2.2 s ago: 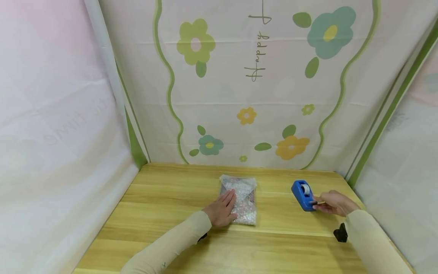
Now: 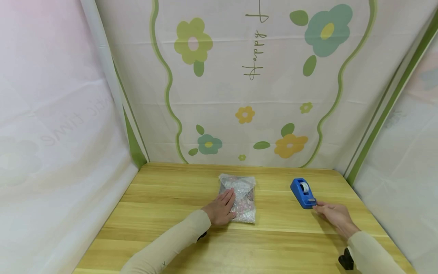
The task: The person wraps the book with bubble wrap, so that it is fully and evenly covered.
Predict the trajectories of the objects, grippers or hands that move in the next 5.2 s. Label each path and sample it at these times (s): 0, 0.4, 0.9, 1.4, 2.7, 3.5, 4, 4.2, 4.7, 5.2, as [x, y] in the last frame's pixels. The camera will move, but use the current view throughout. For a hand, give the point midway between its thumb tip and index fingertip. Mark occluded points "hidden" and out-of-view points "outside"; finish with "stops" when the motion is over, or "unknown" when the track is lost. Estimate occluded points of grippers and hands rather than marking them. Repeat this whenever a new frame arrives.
strip of clear tape: [314, 205] [314, 205] [316, 206] [318, 209] [252, 200] [241, 199] [238, 202] stops
right hand: [316, 208] [315, 208] [321, 215] [323, 217] [254, 206] [243, 199] [239, 200] [239, 200] stops

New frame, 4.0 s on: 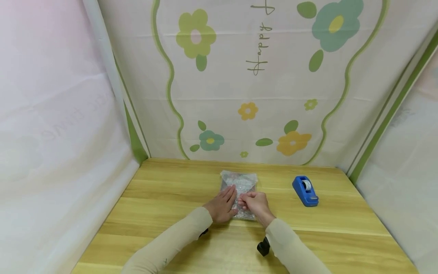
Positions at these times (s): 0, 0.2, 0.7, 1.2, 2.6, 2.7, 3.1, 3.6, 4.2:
right hand: [241, 197] [241, 198] [240, 199] [240, 201] [243, 206] [244, 208] [241, 202] [235, 204] unknown

